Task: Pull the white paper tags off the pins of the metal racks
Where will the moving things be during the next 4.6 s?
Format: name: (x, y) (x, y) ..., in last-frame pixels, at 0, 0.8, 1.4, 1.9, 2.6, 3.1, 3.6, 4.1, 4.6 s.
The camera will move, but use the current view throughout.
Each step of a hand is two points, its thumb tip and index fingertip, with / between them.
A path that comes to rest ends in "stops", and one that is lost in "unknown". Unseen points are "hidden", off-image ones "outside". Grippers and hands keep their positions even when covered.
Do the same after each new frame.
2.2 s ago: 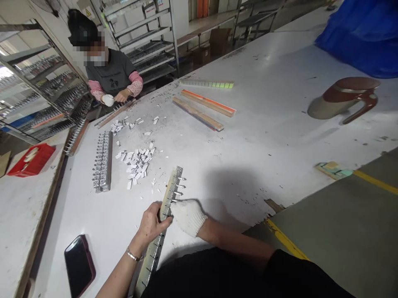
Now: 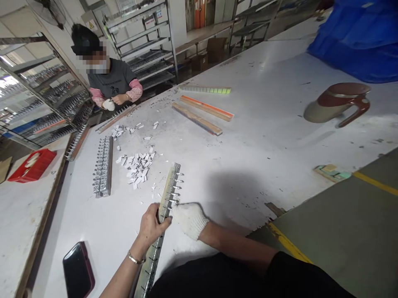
long greenish pin rack: (159, 229) (159, 231) (160, 221) (160, 221) (160, 221) (159, 225) (160, 216) stops
small white tag: hidden hidden (130, 188) (148, 207) (171, 230) (171, 210) hidden hidden hidden
small white tag: hidden hidden hidden hidden hidden hidden hidden (131, 185) (166, 237)
left hand: (168, 217)/(163, 211) (167, 217)/(163, 212) (135, 188)/(132, 191) (141, 208)/(141, 211) (169, 229)/(168, 234) (166, 219)/(160, 212) (153, 201)/(151, 198) (136, 188)/(135, 192) (161, 234)/(158, 242)
right hand: (174, 214)/(178, 217) (173, 214)/(173, 214) (179, 210)/(175, 203) (170, 213)/(165, 205) (172, 240)/(179, 236) (174, 216)/(175, 218) unknown

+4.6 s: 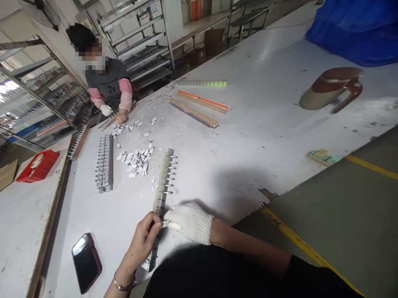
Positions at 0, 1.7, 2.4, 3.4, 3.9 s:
small white tag: (165, 224) (165, 198) hidden hidden hidden
small white tag: hidden hidden (132, 178) (168, 240) (168, 203)
left hand: (160, 221)/(158, 229) (158, 203)/(160, 206) (134, 181)/(134, 184) (165, 237)/(162, 237) (160, 209)/(154, 203)
right hand: (165, 225)/(172, 223) (169, 206)/(169, 206) (180, 197)/(176, 194) unknown

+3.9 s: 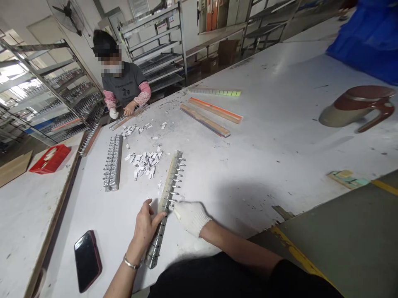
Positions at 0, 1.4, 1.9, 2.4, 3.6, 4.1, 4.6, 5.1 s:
long greenish pin rack: (165, 205) (164, 198) (164, 198) (164, 198) (167, 193) (166, 197) stops
small white tag: hidden hidden (165, 213) (174, 235) hidden hidden hidden hidden
left hand: (164, 213)/(158, 206) (136, 177)/(136, 177) (164, 211)/(163, 218) (170, 230)/(168, 234) (159, 203)/(162, 206) (153, 184)/(152, 184) (144, 185)/(148, 187) (165, 232)/(164, 239)
right hand: (176, 212)/(177, 214) (181, 204)/(176, 199) (170, 214)/(166, 213) (176, 237)/(181, 240) unknown

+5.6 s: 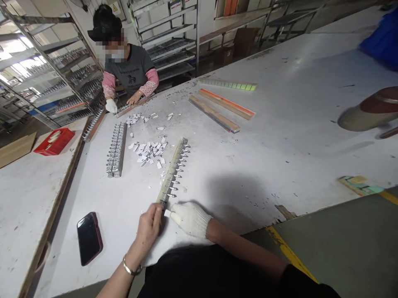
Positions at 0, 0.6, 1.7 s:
small white tag: (168, 214) (169, 200) hidden
left hand: (158, 207)/(161, 209) (158, 195)/(161, 201) (163, 217)/(159, 221)
right hand: (171, 214)/(174, 216) (173, 206)/(172, 208) (170, 219)/(173, 220)

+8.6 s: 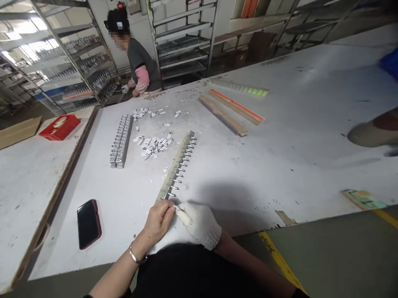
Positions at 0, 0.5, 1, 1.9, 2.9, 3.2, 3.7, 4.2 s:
long greenish pin rack: (173, 171) (175, 170) (174, 168) (175, 164) stops
small white tag: (177, 208) (172, 202) (169, 201) hidden hidden hidden hidden hidden
small white tag: hidden hidden hidden (164, 175) (170, 217) (177, 200) (179, 196) (170, 197)
left hand: (174, 210)/(176, 215) (158, 188)/(159, 195) (159, 191)/(161, 198) (159, 175)/(162, 174) (167, 212)/(168, 221) (161, 197)/(162, 197) (160, 195)/(164, 198) (165, 201)/(160, 195)
right hand: (178, 210)/(181, 217) (174, 206)/(175, 207) (168, 210)/(171, 206) (179, 195)/(174, 181) (168, 221)/(174, 222) (178, 203)/(180, 208) (180, 199)/(182, 203) (174, 203)/(174, 201)

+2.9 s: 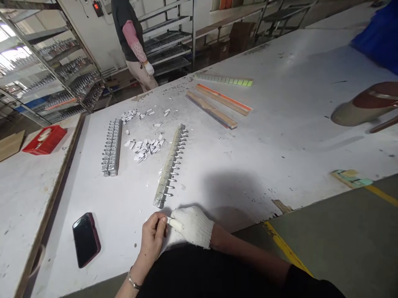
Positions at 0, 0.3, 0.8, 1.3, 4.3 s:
small white tag: (170, 221) (175, 203) (177, 198) (168, 200) hidden
left hand: (166, 218)/(168, 226) (158, 202)/(160, 202) (158, 200)/(162, 202) (163, 205)/(158, 200) (178, 217)/(180, 225)
right hand: (169, 225)/(175, 226) (177, 205)/(180, 210) (179, 201)/(181, 204) (172, 206)/(172, 203) (198, 225)/(192, 217)

